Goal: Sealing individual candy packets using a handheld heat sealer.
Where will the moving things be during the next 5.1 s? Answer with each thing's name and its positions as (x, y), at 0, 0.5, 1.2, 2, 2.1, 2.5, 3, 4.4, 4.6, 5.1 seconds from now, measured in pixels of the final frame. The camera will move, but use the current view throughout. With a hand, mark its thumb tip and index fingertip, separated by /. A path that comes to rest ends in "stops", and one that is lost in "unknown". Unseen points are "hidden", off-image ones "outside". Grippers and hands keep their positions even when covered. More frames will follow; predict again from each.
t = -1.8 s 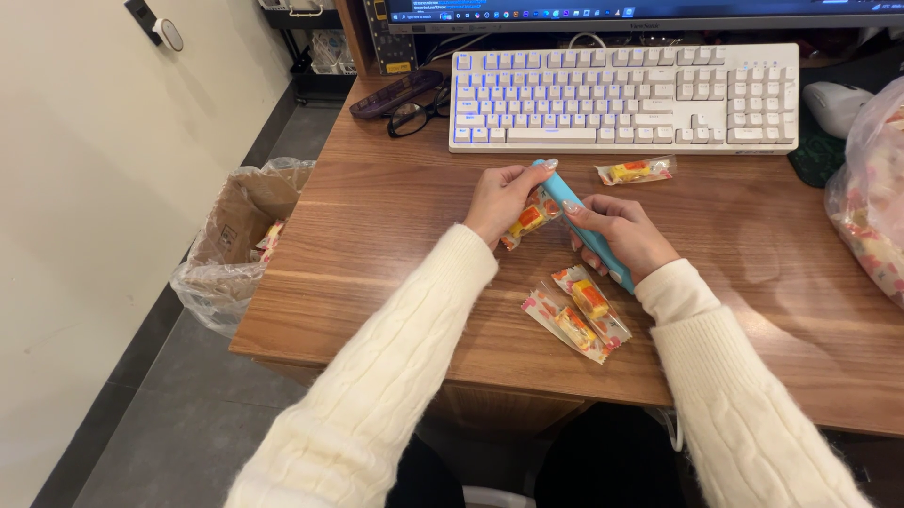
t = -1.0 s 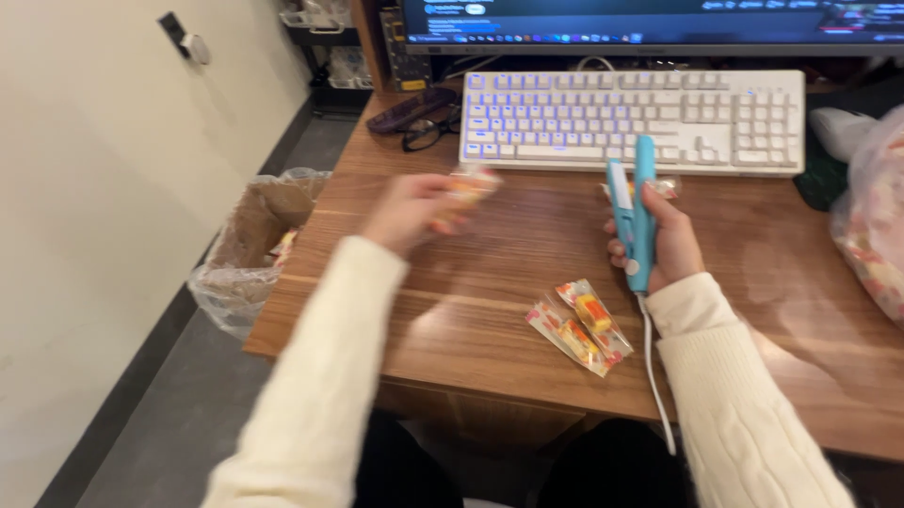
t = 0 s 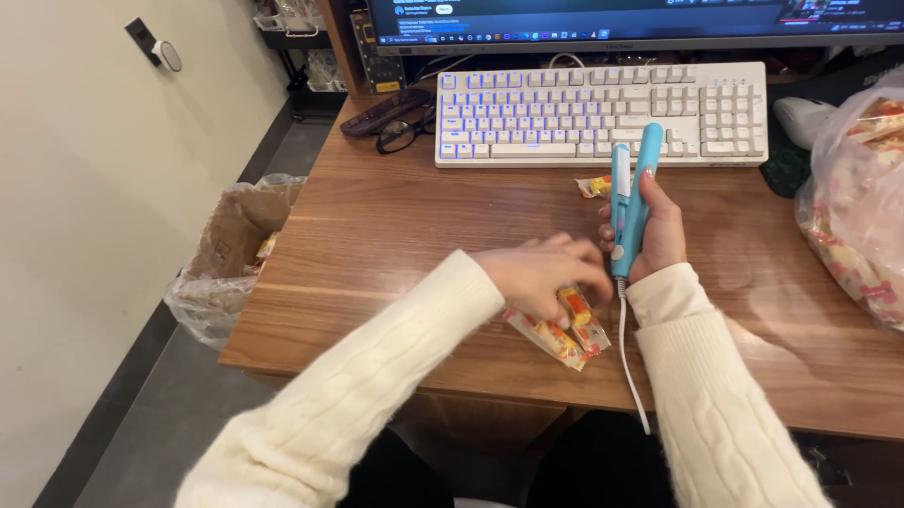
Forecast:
light blue handheld heat sealer: (631, 202) (617, 201) (613, 196) (609, 198) (612, 197) (612, 196) (574, 222) (566, 236) stops
clear packet of yellow-orange candy: (579, 315) (555, 227) (548, 231) (544, 230) (546, 232) (545, 230) (529, 223) (517, 233) stops
left hand: (565, 326)/(599, 296) (578, 247)/(553, 221) (583, 249)/(560, 234) (557, 204)/(560, 209) (558, 205)/(562, 211) (559, 218)/(556, 219) (546, 208)/(540, 211) (539, 184)/(535, 203) stops
right hand: (646, 169)/(608, 196) (574, 196)/(588, 205) (565, 218)/(588, 183) (563, 216)/(590, 189) (566, 216)/(590, 182) (570, 214)/(590, 178) (567, 198)/(556, 218) (552, 221)/(551, 235) stops

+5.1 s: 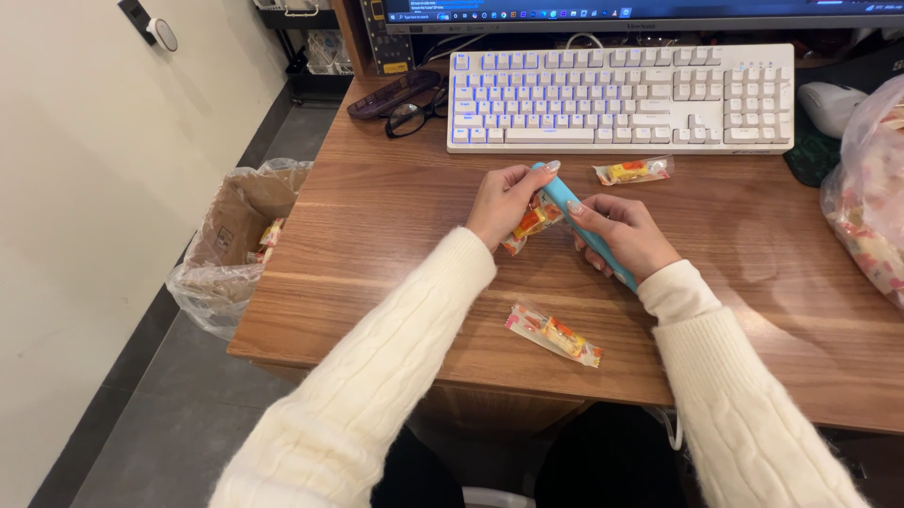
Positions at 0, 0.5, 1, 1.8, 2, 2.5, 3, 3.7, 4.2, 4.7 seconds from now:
light blue handheld heat sealer: (583, 224) (583, 225) (584, 226) (599, 216) (621, 201) (635, 198) (631, 200) (630, 193) (647, 185) (645, 185)
clear packet of yellow-orange candy: (531, 222) (531, 222) (532, 222) (546, 204) (522, 190) (255, 235) hidden hidden hidden hidden
clear packet of yellow-orange candy: (555, 336) (555, 336) (555, 336) (555, 336) (555, 336) (555, 336) (569, 322) (575, 196) (576, 208) (572, 218)
left hand: (557, 171)/(551, 194) (557, 172)/(551, 193) (556, 173)/(550, 194) (552, 210)/(551, 204) (515, 203)/(515, 194) (260, 204)/(224, 169) (552, 326)/(560, 302) (549, 206)/(550, 160) (582, 203)/(575, 198) (583, 199)/(584, 205)
right hand: (571, 211)/(570, 224) (572, 212)/(569, 225) (571, 212)/(570, 225) (589, 190)/(581, 211) (623, 173)/(599, 202) (649, 161)/(609, 192) (622, 177)/(602, 197) (580, 214)/(597, 189) (593, 190)/(620, 172) (594, 195)/(621, 169)

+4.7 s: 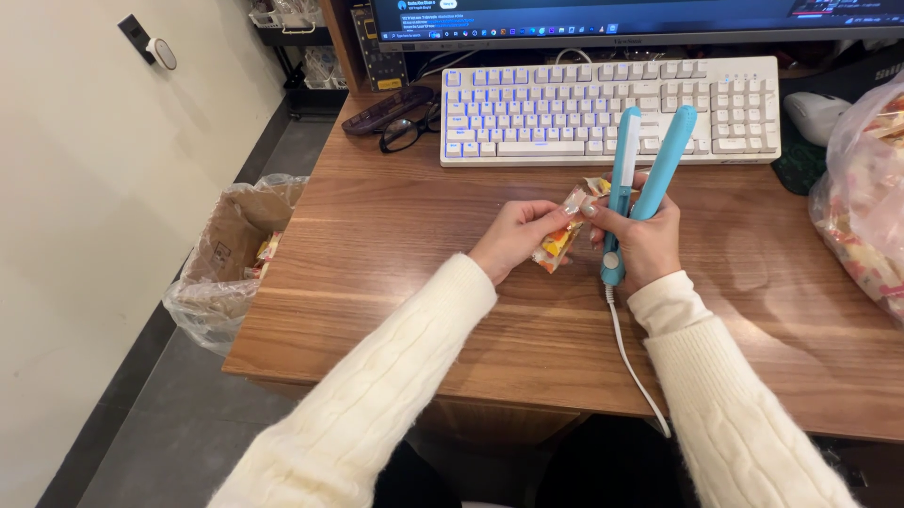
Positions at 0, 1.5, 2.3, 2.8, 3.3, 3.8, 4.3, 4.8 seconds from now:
light blue handheld heat sealer: (634, 198) (635, 198) (634, 196) (634, 198) (635, 200) (637, 198) (599, 221) (590, 234)
clear packet of yellow-orange candy: (564, 231) (564, 239) (559, 247) (563, 244) (562, 242) (563, 218) (547, 207) (547, 217)
left hand: (574, 212)/(575, 218) (567, 211)/(559, 211) (578, 232)/(574, 238) (579, 234)/(579, 236) (571, 230)/(574, 231) (565, 204)/(568, 207) (542, 204)/(542, 202) (548, 202)/(526, 185)
right hand: (584, 208)/(610, 182) (582, 211)/(615, 179) (585, 218)/(612, 185) (584, 215)/(609, 182) (582, 214)/(605, 183) (584, 213)/(611, 181) (600, 187)/(575, 216) (575, 210)/(571, 229)

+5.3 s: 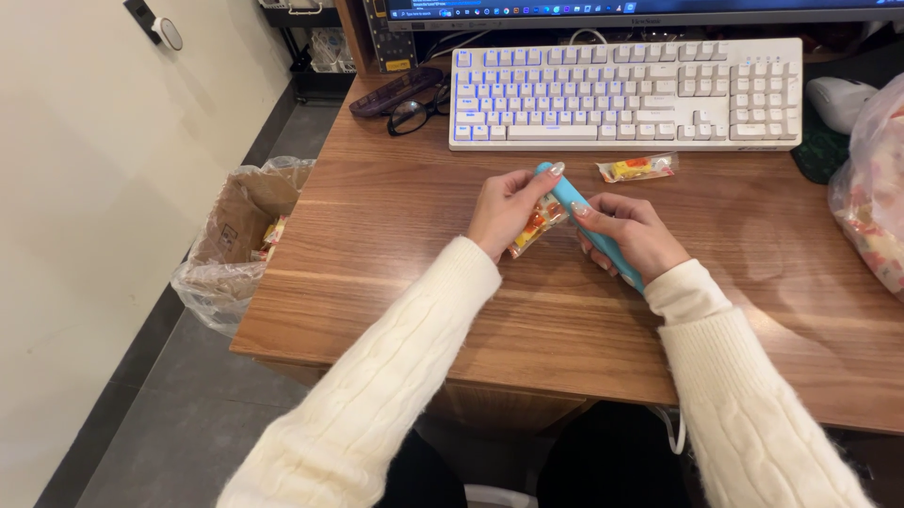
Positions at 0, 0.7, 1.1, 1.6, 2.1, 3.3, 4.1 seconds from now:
light blue handheld heat sealer: (589, 226) (588, 225) (588, 225) (588, 226) (587, 227) (602, 219) (632, 201)
left hand: (562, 170)/(557, 189) (562, 170)/(552, 193) (561, 171)/(551, 195) (559, 172)/(550, 193) (558, 172)/(551, 192) (561, 183)/(561, 196) (221, 206)/(196, 181)
right hand: (574, 212)/(577, 229) (571, 211)/(576, 230) (571, 211)/(576, 230) (573, 212)/(576, 230) (573, 212)/(576, 230) (587, 198)/(583, 217) (646, 162)/(605, 187)

